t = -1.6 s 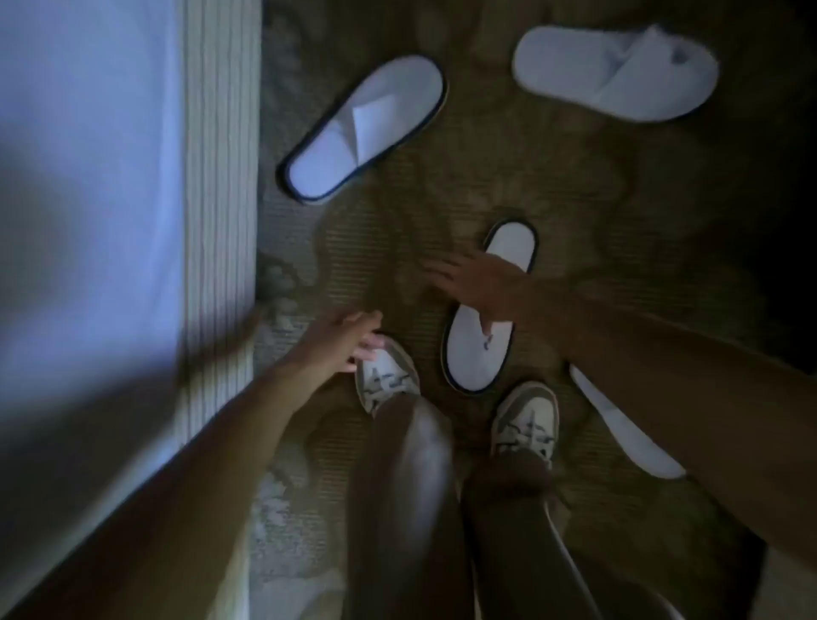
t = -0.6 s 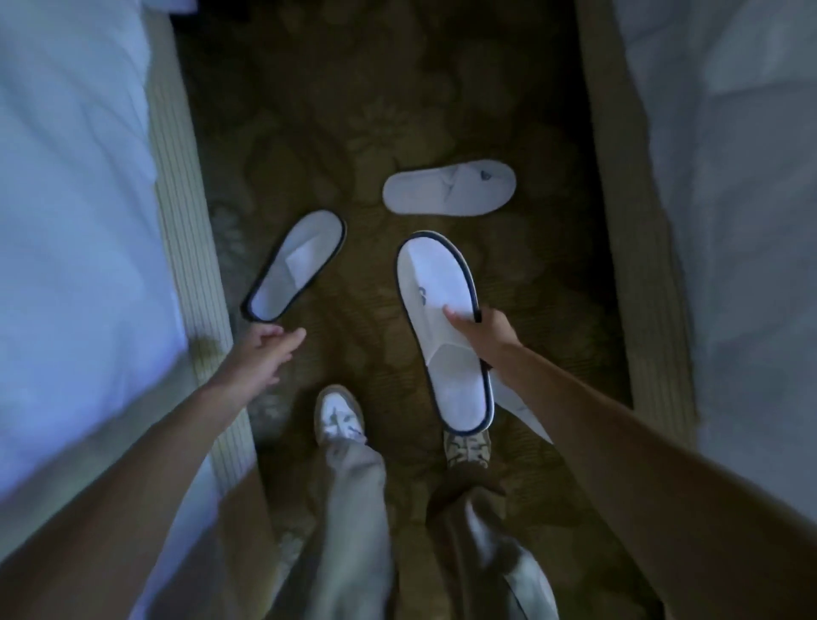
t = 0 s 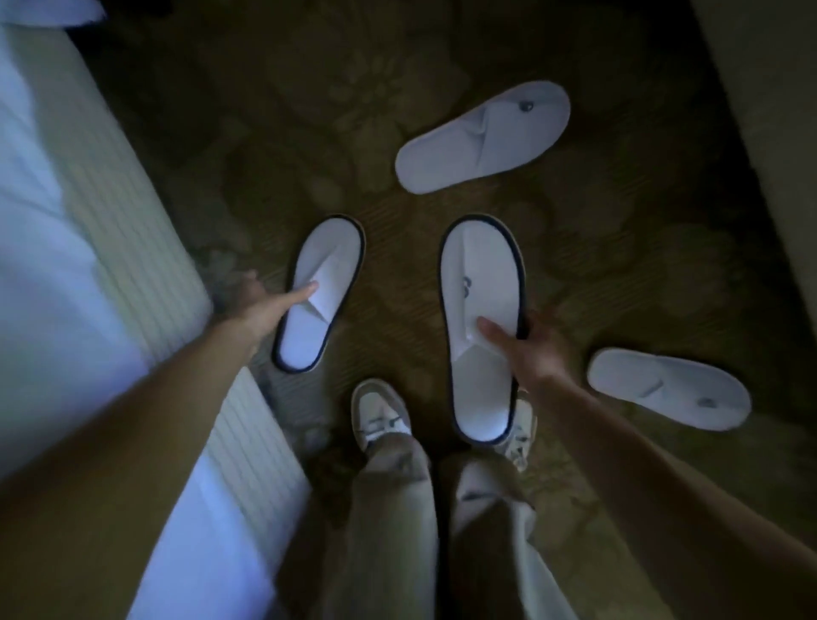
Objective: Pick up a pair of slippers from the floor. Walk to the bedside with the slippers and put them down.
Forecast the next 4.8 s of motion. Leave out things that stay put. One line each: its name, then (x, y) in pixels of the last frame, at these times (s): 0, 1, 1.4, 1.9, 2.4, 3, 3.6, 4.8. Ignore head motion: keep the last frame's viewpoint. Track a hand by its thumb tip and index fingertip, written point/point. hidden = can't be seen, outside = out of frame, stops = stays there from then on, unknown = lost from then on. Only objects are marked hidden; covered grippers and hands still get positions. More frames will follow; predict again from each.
white slipper with dark trim and logo: (483, 330) outside hidden hidden hidden hidden hidden outside
white slipper with dark trim: (319, 293) (431, 365) hidden hidden hidden hidden hidden outside
left hand: (318, 278)/(259, 275) (483, 279)/(405, 313) unknown
right hand: (477, 317)/(493, 313) outside/(800, 544) unknown

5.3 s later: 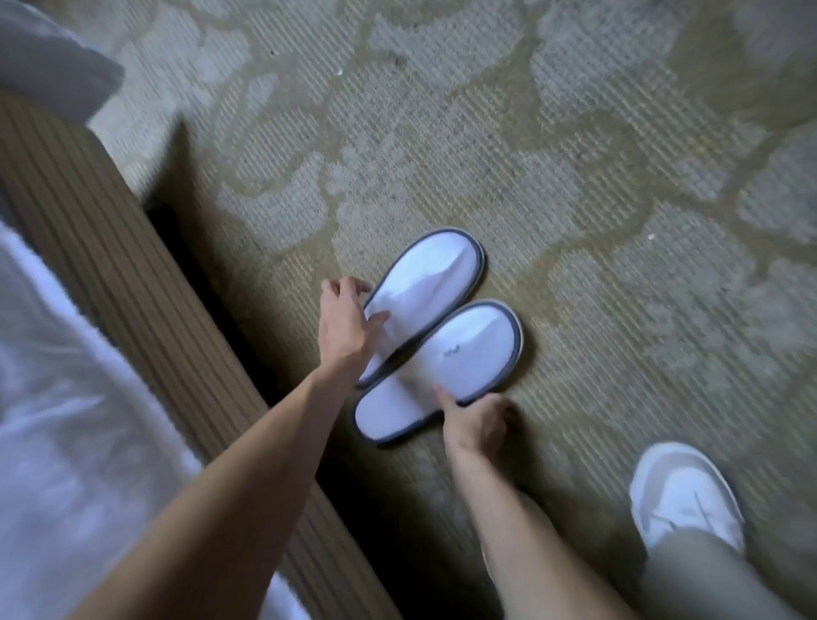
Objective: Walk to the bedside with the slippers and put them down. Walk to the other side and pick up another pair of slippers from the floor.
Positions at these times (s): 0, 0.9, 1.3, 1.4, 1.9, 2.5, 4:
white slipper with dark trim and logo: (442, 371) (439, 395) (439, 395) (439, 395) (439, 395) hidden hidden
white slipper with dark trim: (416, 300) (400, 325) (400, 325) (400, 325) (400, 325) hidden hidden

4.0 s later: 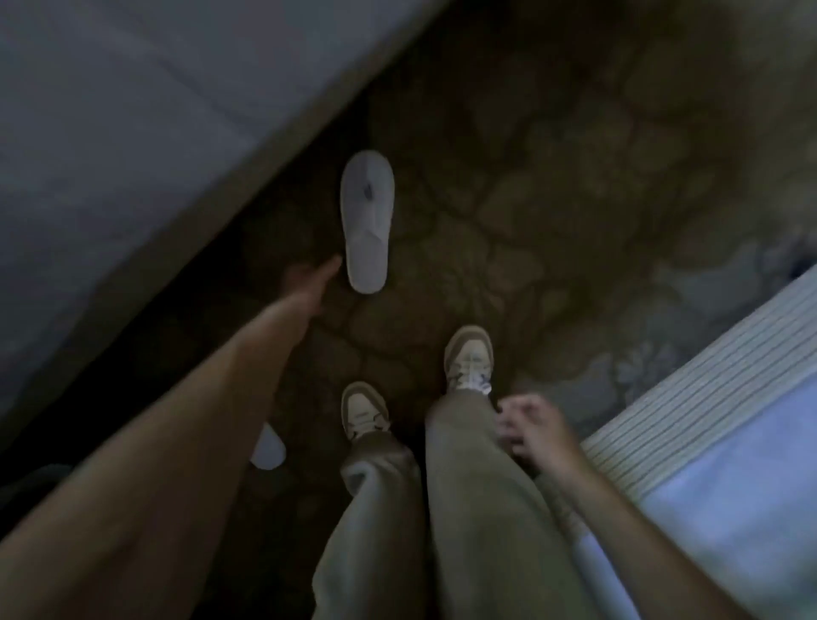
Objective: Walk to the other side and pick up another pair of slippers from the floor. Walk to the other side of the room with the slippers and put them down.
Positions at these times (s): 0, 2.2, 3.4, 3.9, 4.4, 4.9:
all-white slipper with logo: (368, 221) (143, 600) outside hidden hidden hidden
all-white slipper with logo: (266, 447) (266, 447) outside hidden hidden hidden
left hand: (346, 257)/(325, 267) (130, 613)/(149, 598) outside unknown
right hand: (503, 406)/(501, 411) (194, 462)/(257, 431) unknown

